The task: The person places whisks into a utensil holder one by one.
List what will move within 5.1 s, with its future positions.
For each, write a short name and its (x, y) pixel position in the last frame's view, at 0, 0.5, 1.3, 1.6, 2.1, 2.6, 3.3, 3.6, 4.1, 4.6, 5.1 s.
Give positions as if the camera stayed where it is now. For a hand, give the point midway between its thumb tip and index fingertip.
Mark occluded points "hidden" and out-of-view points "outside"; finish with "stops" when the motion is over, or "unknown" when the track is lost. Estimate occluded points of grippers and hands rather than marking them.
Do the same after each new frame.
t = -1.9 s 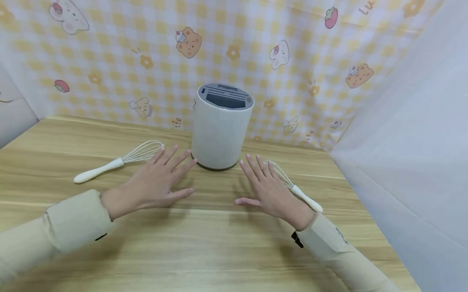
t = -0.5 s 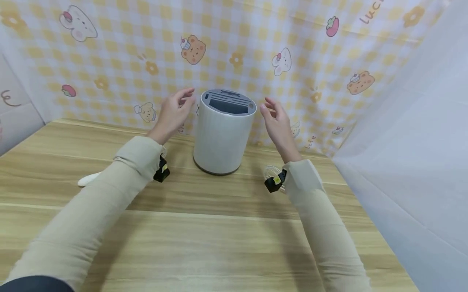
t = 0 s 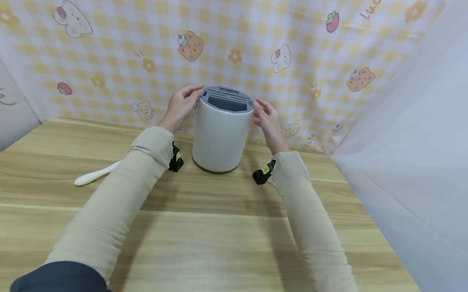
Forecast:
white cylindrical utensil holder: (222, 131) (221, 131) (222, 133) (222, 133) (222, 136) (221, 138) (221, 142) (221, 144) (222, 147) (223, 152) (223, 156)
left hand: (198, 85) (198, 87) (197, 88) (197, 89) (196, 91) (195, 94) (194, 97) (193, 99) (193, 103) (193, 108) (194, 111)
right hand: (253, 100) (251, 100) (252, 100) (251, 102) (252, 105) (252, 107) (254, 112) (255, 114) (257, 119) (259, 125) (262, 130)

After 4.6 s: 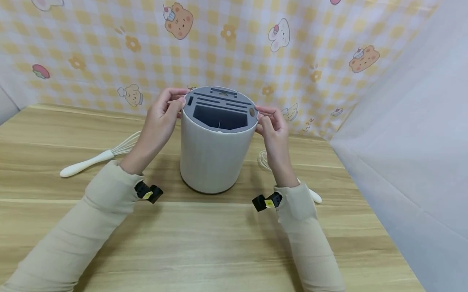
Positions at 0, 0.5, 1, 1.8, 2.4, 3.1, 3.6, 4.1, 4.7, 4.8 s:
left hand: (182, 93) (182, 96) (182, 100) (182, 100) (182, 102) (142, 97) (118, 116) (111, 141) (112, 151) (112, 150)
right hand: (255, 112) (258, 117) (259, 120) (257, 118) stops

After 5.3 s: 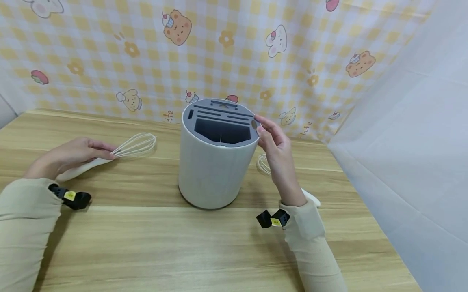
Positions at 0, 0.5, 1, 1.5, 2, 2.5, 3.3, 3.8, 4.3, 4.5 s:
white wire whisk: (111, 157) (117, 138) (127, 112) (135, 89) (144, 74) (157, 74) (198, 107) (203, 124) (203, 134) (204, 137)
left hand: (114, 155) (120, 136) (132, 109) (131, 79) (131, 59) (138, 58) (191, 97) (196, 98) (195, 94) (200, 95)

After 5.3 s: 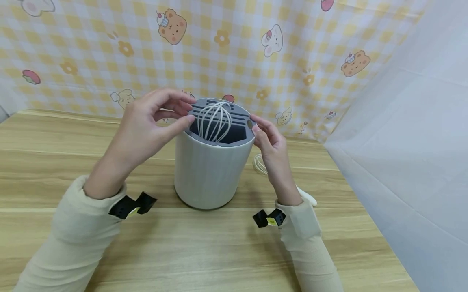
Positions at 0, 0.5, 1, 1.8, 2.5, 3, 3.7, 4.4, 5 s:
white wire whisk: (285, 181) (285, 181) (285, 181) (285, 181) (285, 181) (285, 181) (286, 181) (294, 162) (304, 124)
left hand: (189, 109) (181, 107) (178, 107) (180, 115) unknown
right hand: (250, 121) (250, 121) (250, 120) (250, 118) (274, 133) (285, 159) (280, 183) (286, 161) (308, 118)

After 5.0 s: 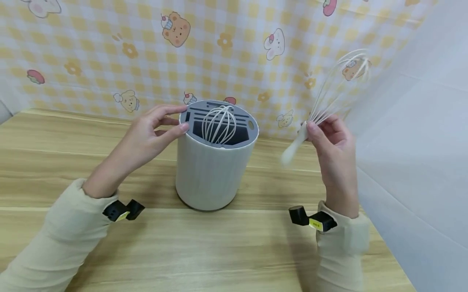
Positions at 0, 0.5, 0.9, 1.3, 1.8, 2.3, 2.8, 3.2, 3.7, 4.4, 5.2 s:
white wire whisk: (309, 127) (303, 106) (259, 116) (248, 129) (240, 137) (237, 141) (232, 144) stops
left hand: (185, 116) (185, 116) (185, 116) (185, 116) (185, 117) (184, 116) (184, 116) (184, 116) (184, 117) (186, 124) (187, 128)
right hand: (310, 121) (308, 101) (261, 111) (252, 113) (246, 114) (253, 108) (235, 112) (225, 116) (245, 119) (248, 136) (246, 137)

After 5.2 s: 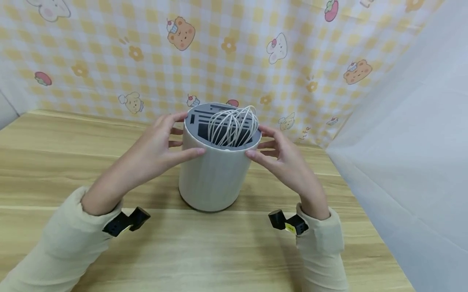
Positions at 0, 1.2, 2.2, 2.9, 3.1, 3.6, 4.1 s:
white cylindrical utensil holder: (217, 157) (217, 153) (217, 144) (216, 137) (216, 133) (217, 128) (217, 124)
white wire whisk: (221, 144) (220, 138) (220, 128) (220, 118) (219, 114) (219, 107) (219, 102)
white wire whisk: (234, 145) (234, 139) (233, 128) (232, 119) (232, 115) (232, 108) (231, 103)
left hand: (193, 130) (192, 128) (192, 120) (193, 110) (193, 107) (194, 100) (194, 95)
right hand: (250, 139) (248, 139) (243, 129) (242, 119) (241, 115) (240, 109) (239, 104)

